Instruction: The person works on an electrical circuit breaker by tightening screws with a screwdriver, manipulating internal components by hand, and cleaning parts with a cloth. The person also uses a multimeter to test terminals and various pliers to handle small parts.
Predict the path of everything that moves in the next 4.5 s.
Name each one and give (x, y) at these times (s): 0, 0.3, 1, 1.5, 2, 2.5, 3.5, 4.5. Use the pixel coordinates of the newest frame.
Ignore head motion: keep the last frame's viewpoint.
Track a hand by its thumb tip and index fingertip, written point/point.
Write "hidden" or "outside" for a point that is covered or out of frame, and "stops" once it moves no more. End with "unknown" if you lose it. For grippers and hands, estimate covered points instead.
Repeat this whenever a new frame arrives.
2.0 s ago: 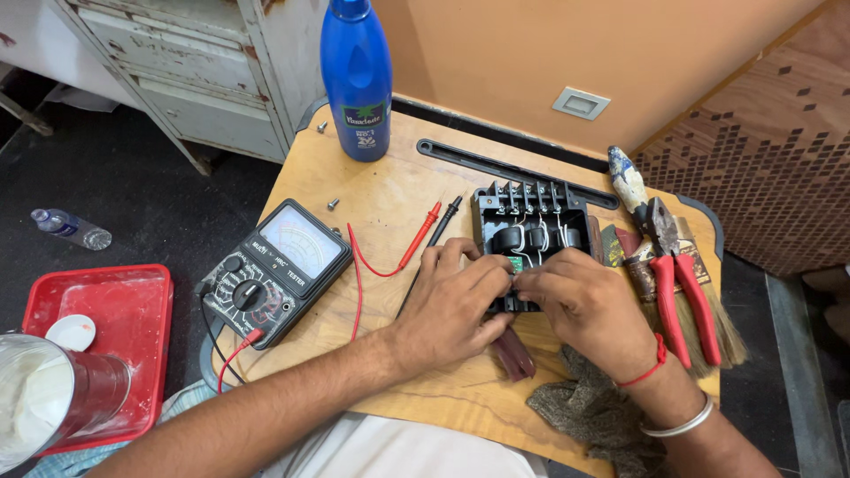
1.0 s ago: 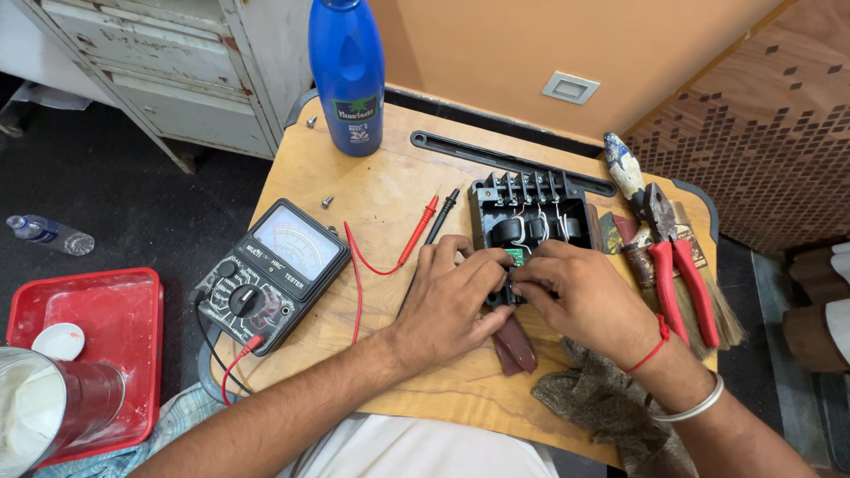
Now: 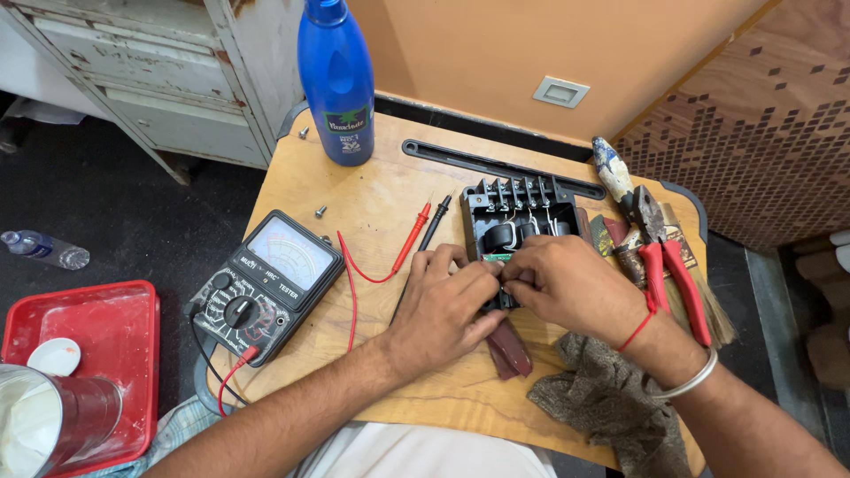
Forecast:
left hand: (498, 323)/(491, 289) (503, 323)/(494, 301) (499, 320)/(490, 291) (502, 325)/(498, 289) (508, 321)/(497, 274) (507, 319)/(496, 269) (506, 320)/(494, 272) (503, 321)/(492, 277)
right hand: (511, 289)/(510, 278) (519, 291)/(513, 281) (523, 288)/(517, 286) (516, 277)/(525, 271) (519, 273)/(523, 267) (517, 283)/(515, 271) (516, 293)/(515, 279) (513, 297)/(514, 285)

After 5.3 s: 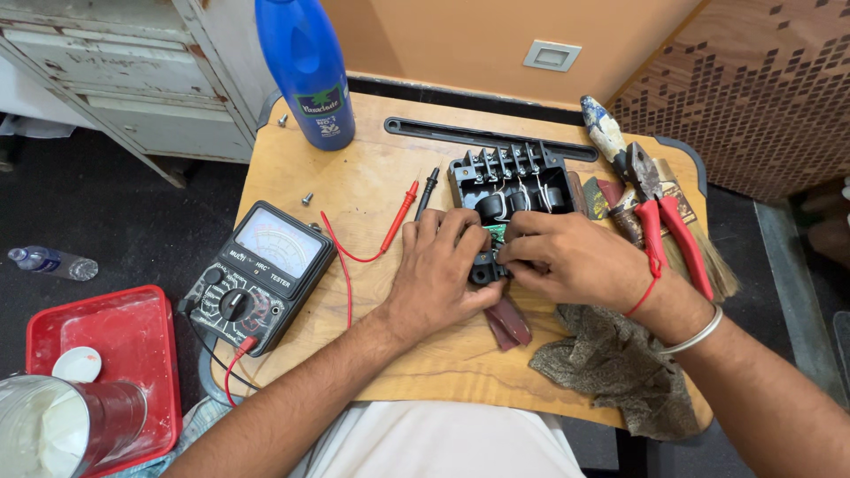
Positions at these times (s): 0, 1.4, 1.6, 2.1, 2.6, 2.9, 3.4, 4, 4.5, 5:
left hand: (497, 289)/(483, 246) (497, 290)/(484, 244) (496, 291)/(484, 242) (498, 289)/(483, 242) (493, 291)/(485, 236) (492, 291)/(485, 239) (496, 288)/(491, 237) (495, 297)/(496, 280) (493, 296)/(501, 275) (504, 287)/(493, 266)
right hand: (514, 272)/(505, 260) (512, 259)/(509, 252) (510, 254)/(509, 250) (506, 261)/(504, 249) (512, 258)/(516, 252) (514, 258)/(514, 249) (515, 247)/(513, 240) (511, 241)/(510, 242) stops

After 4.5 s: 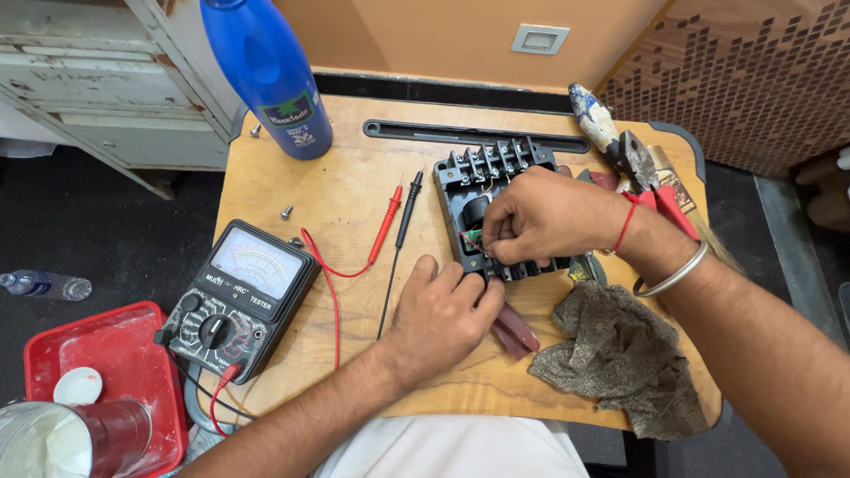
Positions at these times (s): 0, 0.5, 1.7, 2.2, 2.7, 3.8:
left hand: (483, 308)/(490, 285) (494, 299)/(481, 278) (491, 299)/(469, 248) (488, 294)/(470, 250) (487, 293)/(474, 243) (492, 294)/(482, 243)
right hand: (496, 251)/(495, 252) (495, 253)/(501, 251) (495, 256)/(503, 262) (493, 254)/(512, 249) stops

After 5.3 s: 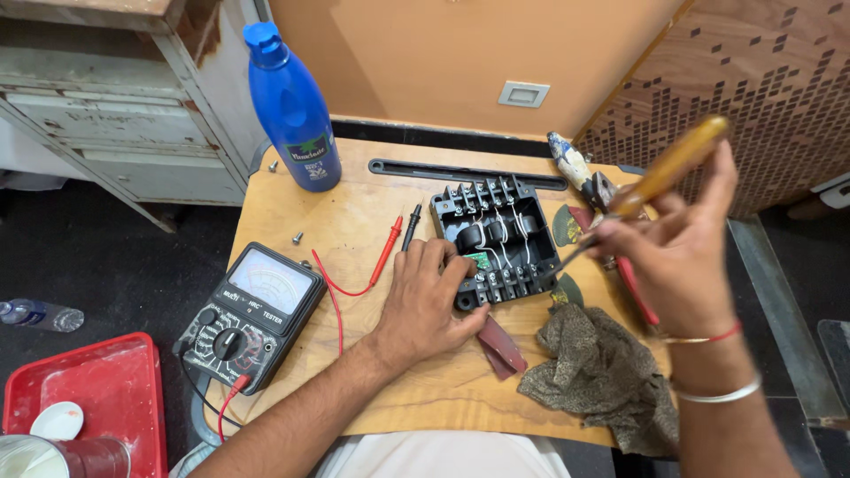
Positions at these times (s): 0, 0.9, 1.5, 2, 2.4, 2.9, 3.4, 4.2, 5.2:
amber-handled screwdriver: (637, 197) (536, 211) (511, 220) (504, 221) (502, 224) (507, 232) (516, 237) (523, 247) (507, 239)
right hand: (607, 222)/(709, 134) (522, 225)/(608, 142) (516, 198)/(545, 138) (515, 180)/(530, 123) (520, 208)/(527, 144) (515, 200)/(521, 136) (525, 186)/(529, 154) (533, 201)/(552, 176) (526, 210)/(540, 153)

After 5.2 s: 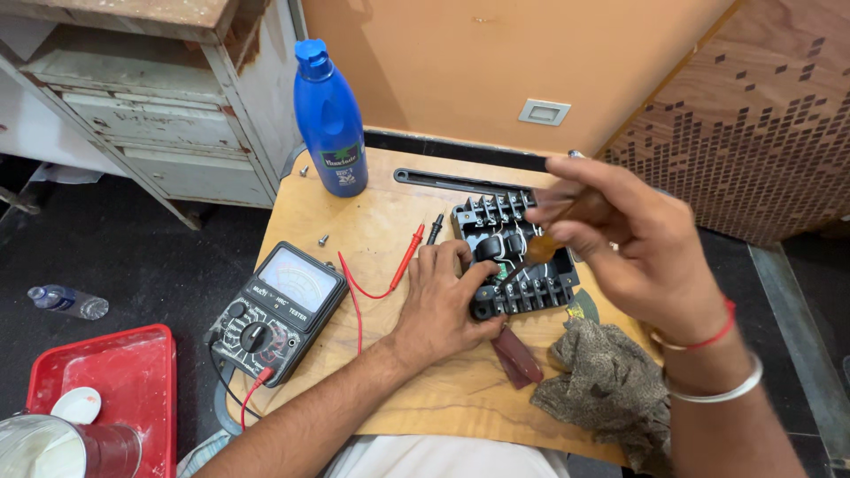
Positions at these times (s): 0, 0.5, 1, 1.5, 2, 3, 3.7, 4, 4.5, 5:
amber-handled screwdriver: (546, 244) (545, 254) (547, 245) (557, 242) (552, 251) (548, 256) (542, 246) (542, 242) (548, 249) (573, 244)
right hand: (553, 222)/(569, 169) (533, 216)/(557, 165) (547, 222)/(562, 172) (561, 229)/(563, 179) (561, 235)/(562, 183) (543, 226)/(574, 188) (534, 250)/(554, 191) (543, 227)/(562, 169) (553, 234)/(550, 180) (566, 218)/(600, 188)

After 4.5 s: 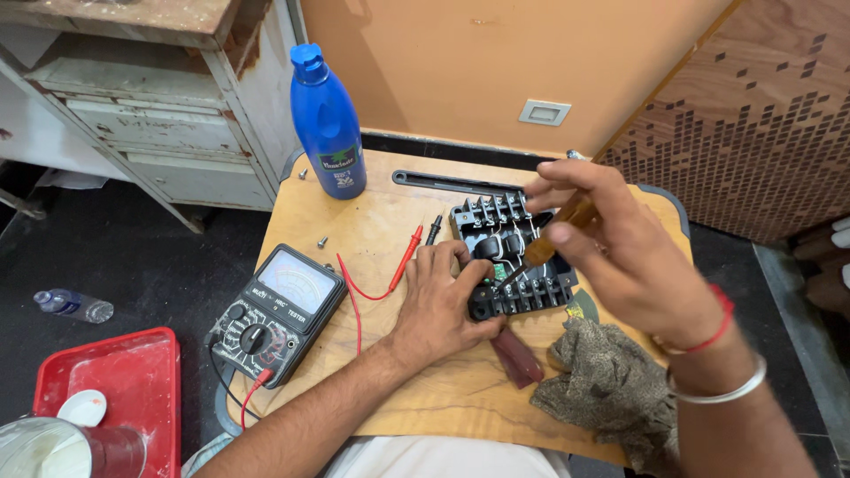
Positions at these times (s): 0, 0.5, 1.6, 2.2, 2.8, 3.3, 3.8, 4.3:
amber-handled screwdriver: (545, 247) (570, 242) (565, 229) (560, 244) (547, 231) (541, 227) (547, 238) (527, 259)
right hand: (549, 232)/(545, 177) (563, 216)/(597, 185) (554, 228)/(580, 166) (565, 235)/(556, 195) (551, 217)/(547, 174) (549, 222)/(538, 178) (520, 214)/(547, 199) (597, 159)/(556, 221)

